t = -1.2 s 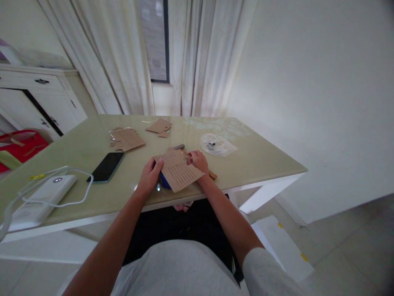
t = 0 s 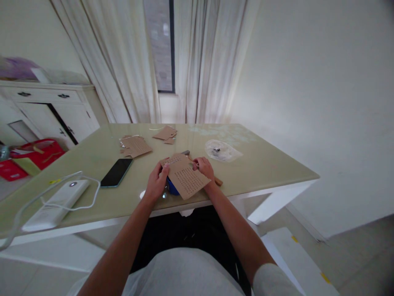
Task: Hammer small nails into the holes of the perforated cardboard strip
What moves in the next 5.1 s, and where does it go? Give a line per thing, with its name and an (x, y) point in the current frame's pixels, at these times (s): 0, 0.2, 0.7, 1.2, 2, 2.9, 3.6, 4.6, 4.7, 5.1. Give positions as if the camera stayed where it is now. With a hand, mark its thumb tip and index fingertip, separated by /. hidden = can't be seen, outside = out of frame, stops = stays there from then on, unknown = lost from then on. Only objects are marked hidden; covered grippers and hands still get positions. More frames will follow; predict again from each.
perforated cardboard strip: (185, 176) (186, 177) (186, 176) (183, 179) (210, 231) (199, 246) (198, 258) (198, 262) (198, 260) (199, 259)
blue plastic container: (173, 186) (173, 186) (173, 186) (173, 186) (177, 178) (191, 170) stops
first few small nails: hidden hidden hidden hidden hidden (191, 211) (185, 224) (183, 221) (185, 219) (183, 230)
left hand: (168, 164)/(171, 160) (167, 164)/(170, 160) (167, 165)/(171, 164) (163, 165)/(164, 170) (172, 186)/(175, 175) (183, 212)/(189, 201) (176, 216)/(182, 218) (172, 213)/(179, 206) (170, 215)/(176, 209) (178, 234)/(187, 238)
right hand: (191, 165)/(192, 161) (190, 165)/(192, 161) (191, 164)/(193, 161) (191, 161)/(193, 159) (215, 202)/(214, 195) (205, 214)/(201, 206) (198, 219)/(199, 214) (200, 221)/(199, 218) stops

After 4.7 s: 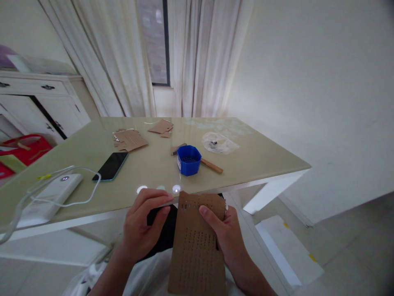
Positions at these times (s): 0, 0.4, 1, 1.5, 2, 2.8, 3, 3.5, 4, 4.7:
perforated cardboard strip: (198, 246) (199, 245) (200, 236) (199, 243) (200, 249) (194, 250) (194, 250) (192, 250) (199, 237) (195, 243)
first few small nails: (184, 206) (183, 216) (157, 167) stops
second few small nails: hidden hidden hidden hidden hidden hidden (188, 213) (187, 220) (156, 178) (155, 169)
left hand: (169, 205)/(174, 199) (178, 222)/(187, 226) (158, 166)/(155, 169) (171, 183)/(172, 180) (182, 208)/(188, 217) (177, 208)/(182, 218) (164, 204)/(170, 196) (175, 226)/(185, 220) (158, 173)/(156, 176) (158, 162)/(153, 168)
right hand: (200, 207)/(198, 206) (198, 208)/(196, 208) (201, 203)/(200, 205) (201, 204)/(201, 202) (199, 210)/(196, 205) (194, 213)/(197, 206) (197, 212)/(197, 208) (190, 217)/(192, 217) (198, 204)/(198, 203) (200, 207)/(200, 203)

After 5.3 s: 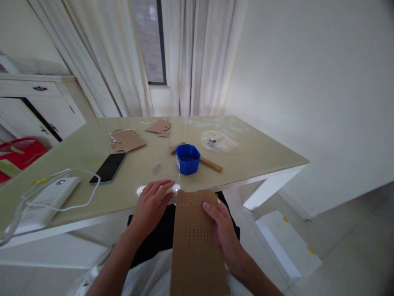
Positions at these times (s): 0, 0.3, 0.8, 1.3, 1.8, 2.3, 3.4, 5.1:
perforated cardboard strip: (198, 245) (197, 245) (193, 248) (193, 243) (192, 245) (191, 245) (189, 245) (185, 250)
left hand: (171, 193)/(176, 185) (174, 189)/(180, 183) (185, 210)/(181, 223) (168, 200)/(173, 191) (172, 223)/(184, 220) (156, 161)/(150, 162) (163, 165)/(159, 163) (178, 215)/(181, 216)
right hand: (203, 202)/(200, 197) (203, 202)/(199, 198) (196, 209)/(194, 204) (198, 207)/(197, 204) (193, 208)/(196, 212) (196, 208)/(196, 212) (200, 206)/(196, 210) (191, 216)/(190, 202)

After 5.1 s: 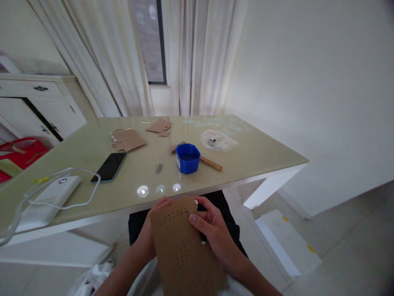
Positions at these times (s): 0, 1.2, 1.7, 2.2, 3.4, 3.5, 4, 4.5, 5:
perforated cardboard strip: (184, 248) (189, 243) (196, 182) (193, 155) (193, 158) stops
right hand: (190, 215)/(190, 201) (188, 211)/(191, 198) (203, 164)/(208, 159) (193, 144)/(195, 141) (192, 146)/(194, 148) stops

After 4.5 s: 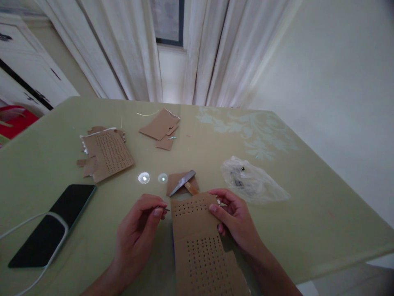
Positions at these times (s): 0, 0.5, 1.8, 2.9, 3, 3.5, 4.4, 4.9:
perforated cardboard strip: (203, 248) (202, 247) (199, 251) (194, 259) stops
wooden-handled hammer: (189, 187) (189, 187) (189, 187) (196, 193) (196, 193) (237, 210) (232, 233) (219, 235)
small steel nail: (167, 210) (168, 211) (173, 222) (177, 224) (176, 223) (177, 219) (179, 216) hidden
left hand: (160, 206)/(165, 207) (159, 207)/(164, 206) (164, 221)/(173, 219) (168, 221)/(179, 222) (168, 220)/(178, 221) (172, 219)/(179, 221) (175, 220)/(181, 215) (180, 220)/(181, 202)
right hand: (209, 204)/(208, 195) (209, 204)/(209, 197) (207, 205)/(208, 197) (214, 216)/(204, 204) (215, 215)/(205, 205) (245, 228)/(235, 227) (245, 262)/(229, 251) (236, 259)/(225, 256)

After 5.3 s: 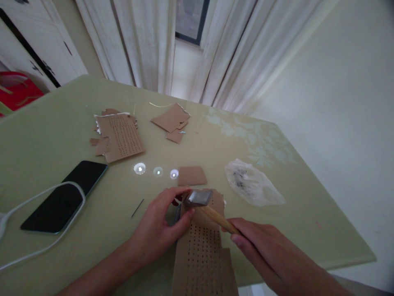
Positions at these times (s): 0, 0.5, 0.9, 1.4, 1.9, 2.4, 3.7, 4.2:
wooden-handled hammer: (220, 220) (231, 207) (232, 192) (239, 190) (237, 191) (235, 191) (235, 216) (244, 223)
small steel nail: (137, 208) (137, 208) (137, 208) (140, 196) (182, 194) (185, 195) (191, 199) (194, 199)
left hand: (189, 208)/(192, 191) (190, 209)/(191, 189) (150, 189)/(141, 192) (140, 197)/(133, 201) (183, 194)/(186, 196) (185, 195)/(190, 197) (189, 198)/(194, 200) (192, 197)/(195, 203)
right hand: (236, 239)/(227, 242) (232, 218)/(230, 226) (232, 181)/(221, 187) (240, 181)/(228, 185) (238, 183)/(225, 187) (237, 183)/(224, 188) (253, 240)/(246, 245) (258, 246)/(243, 248)

